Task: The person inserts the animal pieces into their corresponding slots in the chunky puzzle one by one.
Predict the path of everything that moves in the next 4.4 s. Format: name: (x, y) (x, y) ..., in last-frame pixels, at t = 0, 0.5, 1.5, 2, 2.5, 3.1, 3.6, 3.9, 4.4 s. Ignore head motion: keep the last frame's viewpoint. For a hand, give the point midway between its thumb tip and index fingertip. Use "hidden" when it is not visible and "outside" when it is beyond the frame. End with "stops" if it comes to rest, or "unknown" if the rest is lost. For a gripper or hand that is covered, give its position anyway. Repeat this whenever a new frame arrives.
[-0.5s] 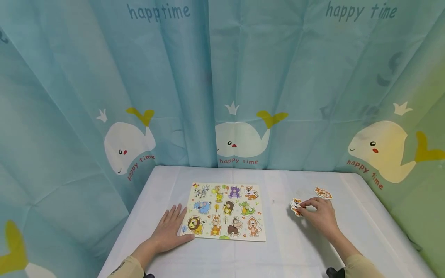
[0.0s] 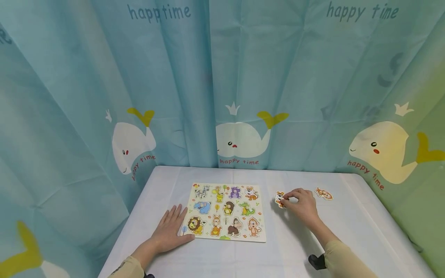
tiger puzzle piece: (281, 199) (267, 194) (254, 192) stops
right hand: (283, 201) (269, 197) (256, 193) (253, 194) stops

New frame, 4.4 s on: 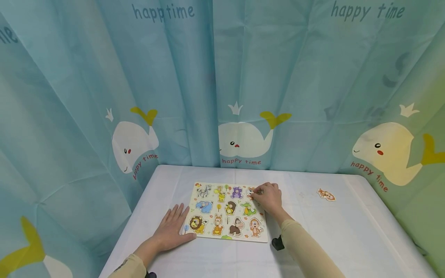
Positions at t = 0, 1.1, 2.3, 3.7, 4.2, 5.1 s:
monkey puzzle piece: (327, 195) (327, 195) (325, 193) (323, 194) (323, 194) (307, 198)
right hand: (253, 196) (272, 190) (322, 192) (330, 197) (331, 198) (312, 199)

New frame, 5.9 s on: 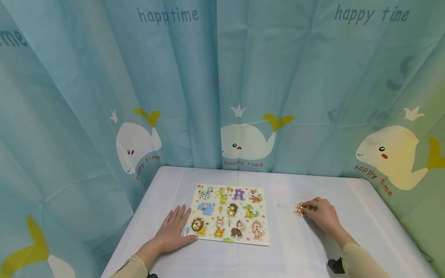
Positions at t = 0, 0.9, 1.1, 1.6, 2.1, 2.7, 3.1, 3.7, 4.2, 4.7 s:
monkey puzzle piece: (301, 208) (300, 209) (300, 209) (293, 207) (281, 208) (269, 215) (264, 219) (260, 226) (257, 228) (257, 229)
right hand: (303, 210) (303, 211) (303, 211) (295, 209) (283, 210) (270, 216) (266, 221) (261, 228) (258, 230) (257, 231)

